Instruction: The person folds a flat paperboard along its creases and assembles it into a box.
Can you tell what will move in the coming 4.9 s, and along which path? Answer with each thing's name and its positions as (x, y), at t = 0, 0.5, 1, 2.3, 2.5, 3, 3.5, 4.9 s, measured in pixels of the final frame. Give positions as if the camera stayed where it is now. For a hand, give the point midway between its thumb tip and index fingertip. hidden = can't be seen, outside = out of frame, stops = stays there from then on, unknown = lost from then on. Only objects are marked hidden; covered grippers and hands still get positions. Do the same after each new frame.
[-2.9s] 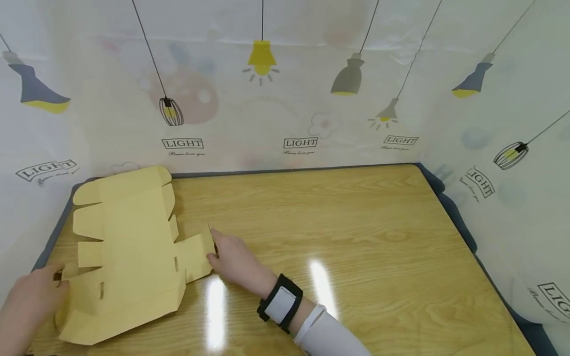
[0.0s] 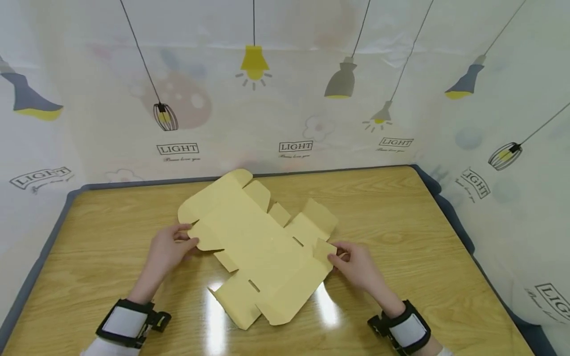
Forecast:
yellow paperboard box blank: (256, 245) (261, 244) (262, 242) (259, 238) (257, 237) (259, 237) (261, 238) (268, 253)
left hand: (201, 230) (201, 255) (175, 229) (186, 246) (189, 257) (182, 265) (204, 223) (226, 266)
right hand: (327, 246) (325, 216) (328, 220) (328, 231) (327, 217) (327, 204) (338, 228) (327, 199)

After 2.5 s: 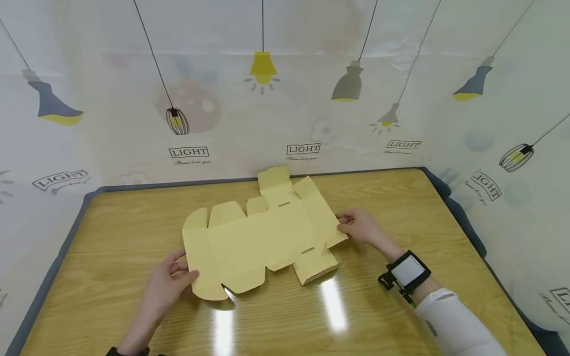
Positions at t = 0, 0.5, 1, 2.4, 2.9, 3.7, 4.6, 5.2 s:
yellow paperboard box blank: (265, 238) (267, 238) (269, 239) (276, 254) stops
left hand: (199, 257) (192, 264) (213, 224) (235, 267) (245, 274) (277, 262) (296, 289) unknown
right hand: (335, 219) (334, 206) (346, 230) (335, 201) (333, 195) (332, 199) (332, 208) (327, 189)

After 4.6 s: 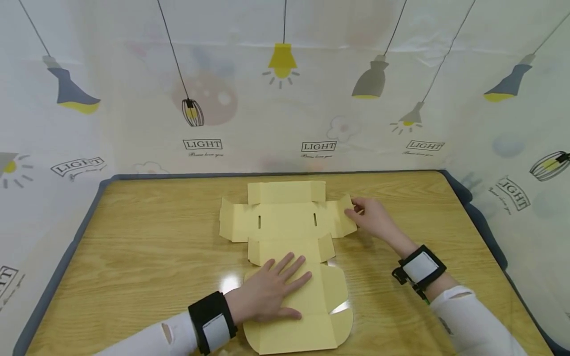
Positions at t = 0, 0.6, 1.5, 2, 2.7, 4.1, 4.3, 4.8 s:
right hand: (345, 208) (342, 188) (307, 184) (310, 188) (314, 197) (320, 214) stops

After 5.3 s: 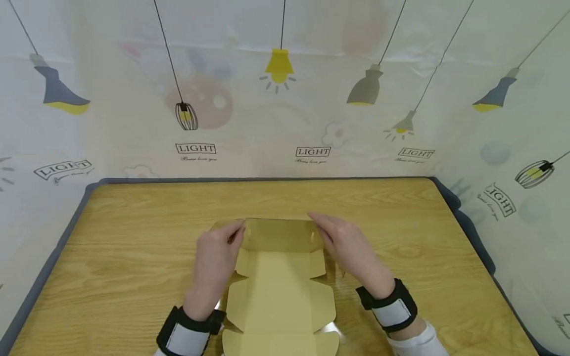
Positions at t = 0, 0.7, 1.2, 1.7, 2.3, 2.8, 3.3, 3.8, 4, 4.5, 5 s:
left hand: (247, 224) (243, 224) (242, 234) (243, 243) (243, 246) (245, 247) (245, 247) (244, 251) (244, 266) (246, 265) (247, 261)
right hand: (311, 219) (290, 302) (285, 299) (288, 289) (290, 291) (284, 272) (302, 244) (305, 243) (305, 243) (307, 255) (307, 255)

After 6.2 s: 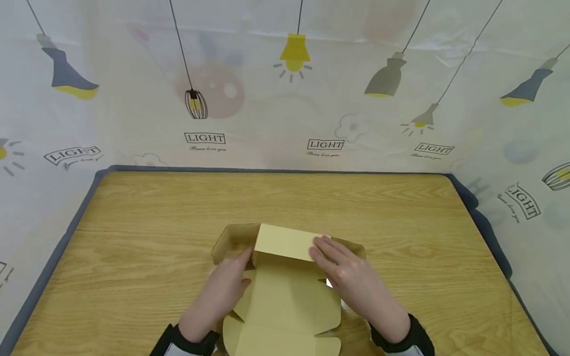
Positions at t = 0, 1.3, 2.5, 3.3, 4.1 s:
left hand: (256, 259) (234, 260) (235, 252) (236, 252) (241, 260)

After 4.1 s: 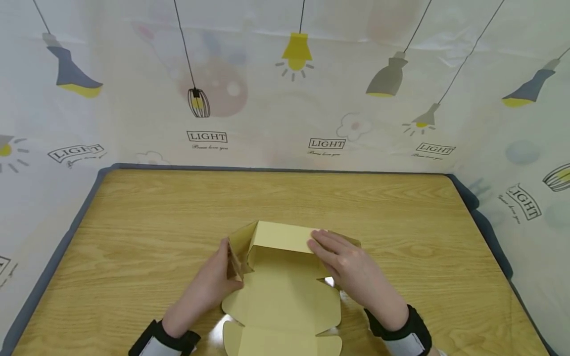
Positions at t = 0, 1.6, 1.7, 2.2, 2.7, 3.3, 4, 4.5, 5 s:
left hand: (242, 258) (251, 244) (252, 244) (260, 242) (263, 241) (265, 239) (258, 242) stops

